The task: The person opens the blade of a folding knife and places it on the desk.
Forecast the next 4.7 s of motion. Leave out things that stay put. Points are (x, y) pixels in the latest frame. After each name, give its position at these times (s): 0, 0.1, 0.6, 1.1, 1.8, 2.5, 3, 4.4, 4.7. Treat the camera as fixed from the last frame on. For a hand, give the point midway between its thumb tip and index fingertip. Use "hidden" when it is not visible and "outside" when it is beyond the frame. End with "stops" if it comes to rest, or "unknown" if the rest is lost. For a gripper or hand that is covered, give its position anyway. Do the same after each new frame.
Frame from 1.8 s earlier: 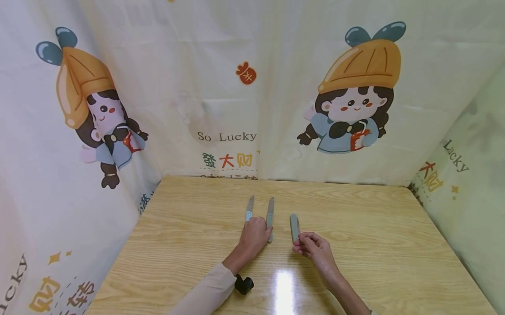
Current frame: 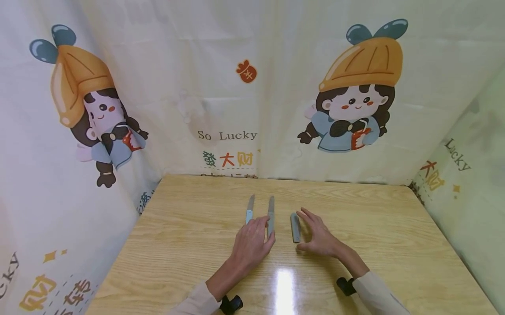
gray-green folding knife: (295, 227) (295, 227) (294, 227) (295, 227) (285, 233) (278, 238) (278, 241) (277, 246) (276, 246)
left hand: (272, 227) (272, 229) (274, 234) (274, 236) (274, 231) (279, 233) (279, 234) (277, 240) (276, 240)
right hand: (298, 231) (297, 230) (294, 228) (295, 228) (285, 234) (278, 237) (283, 230) (285, 243) (286, 242)

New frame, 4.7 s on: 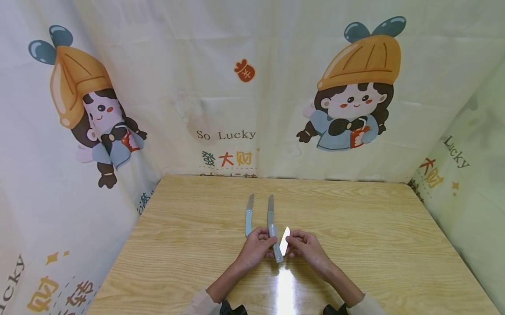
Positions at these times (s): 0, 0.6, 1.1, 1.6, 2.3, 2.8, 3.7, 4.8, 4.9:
gray-green folding knife: (275, 245) (273, 245) (280, 254) (281, 256) (283, 256) (281, 255) (282, 248) (283, 234) (284, 232)
left hand: (275, 239) (269, 235) (278, 253) (276, 256) (275, 259) (274, 265) (274, 263) (282, 247) (280, 246)

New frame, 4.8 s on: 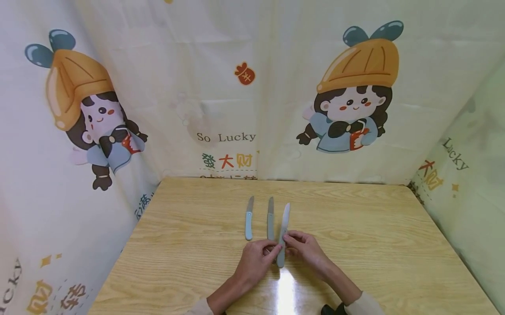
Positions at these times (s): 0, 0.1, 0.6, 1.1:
gray-green folding knife: (283, 236) (284, 233) (288, 222) (289, 221)
right hand: (283, 238) (284, 235) (287, 224) (289, 224)

